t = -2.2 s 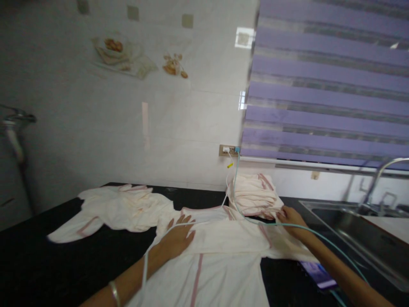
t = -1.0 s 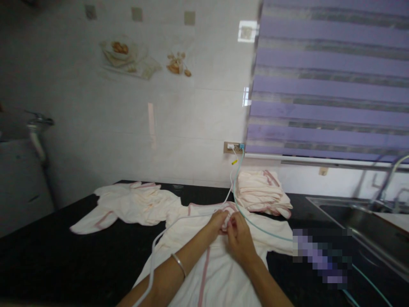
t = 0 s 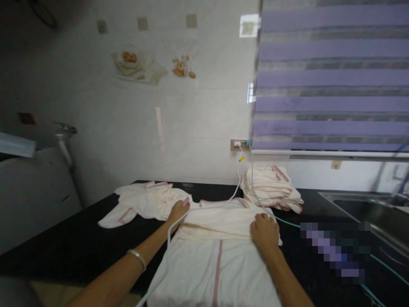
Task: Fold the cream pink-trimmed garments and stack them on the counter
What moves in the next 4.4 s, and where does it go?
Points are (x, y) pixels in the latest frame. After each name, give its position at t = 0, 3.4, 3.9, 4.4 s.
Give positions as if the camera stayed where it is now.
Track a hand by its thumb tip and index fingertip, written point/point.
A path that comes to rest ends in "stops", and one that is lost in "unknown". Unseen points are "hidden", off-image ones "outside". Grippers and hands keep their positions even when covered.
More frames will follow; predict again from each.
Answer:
cream pink-trimmed garment: (220, 252) hidden (217, 283) (214, 251)

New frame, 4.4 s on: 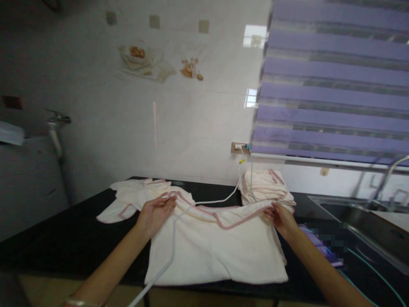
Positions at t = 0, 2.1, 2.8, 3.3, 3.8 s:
cream pink-trimmed garment: (217, 246) (227, 248) (245, 251) (247, 243) (252, 244)
left hand: (168, 203)/(170, 193) (203, 216)/(201, 206) (256, 231)/(258, 226) (293, 265)/(287, 228) (281, 284)/(280, 282)
right hand: (271, 205)/(273, 206) (213, 232)/(213, 221) (252, 198)/(240, 208) (255, 205)/(251, 198) (252, 206)/(249, 199)

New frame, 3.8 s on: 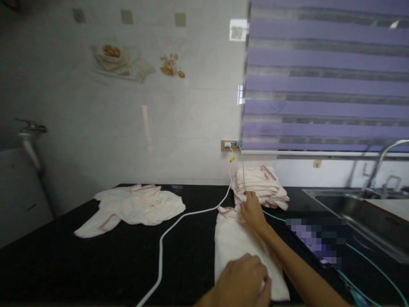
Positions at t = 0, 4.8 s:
cream pink-trimmed garment: (243, 247) (237, 178)
left hand: (272, 291)/(272, 287) (222, 165)/(228, 167)
right hand: (244, 206)/(240, 199) (260, 164)/(261, 159)

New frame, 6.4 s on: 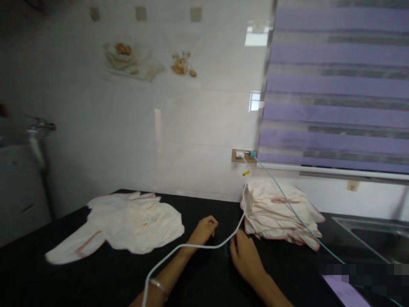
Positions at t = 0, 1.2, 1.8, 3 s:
cream pink-trimmed garment: (131, 223) (126, 224) (187, 241) (214, 254)
left hand: (219, 223)/(217, 229) (174, 220)/(170, 221) (254, 267)/(254, 267) (198, 203)/(206, 196)
right hand: (235, 237)/(231, 235) (243, 241)/(243, 244) (244, 243)/(243, 245) (241, 243)/(239, 236)

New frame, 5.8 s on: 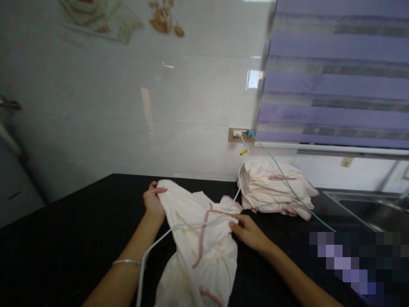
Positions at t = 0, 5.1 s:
cream pink-trimmed garment: (198, 247) (225, 267)
left hand: (165, 191)/(158, 186) (223, 228)/(229, 220)
right hand: (228, 223)/(229, 229) (233, 265)/(236, 260)

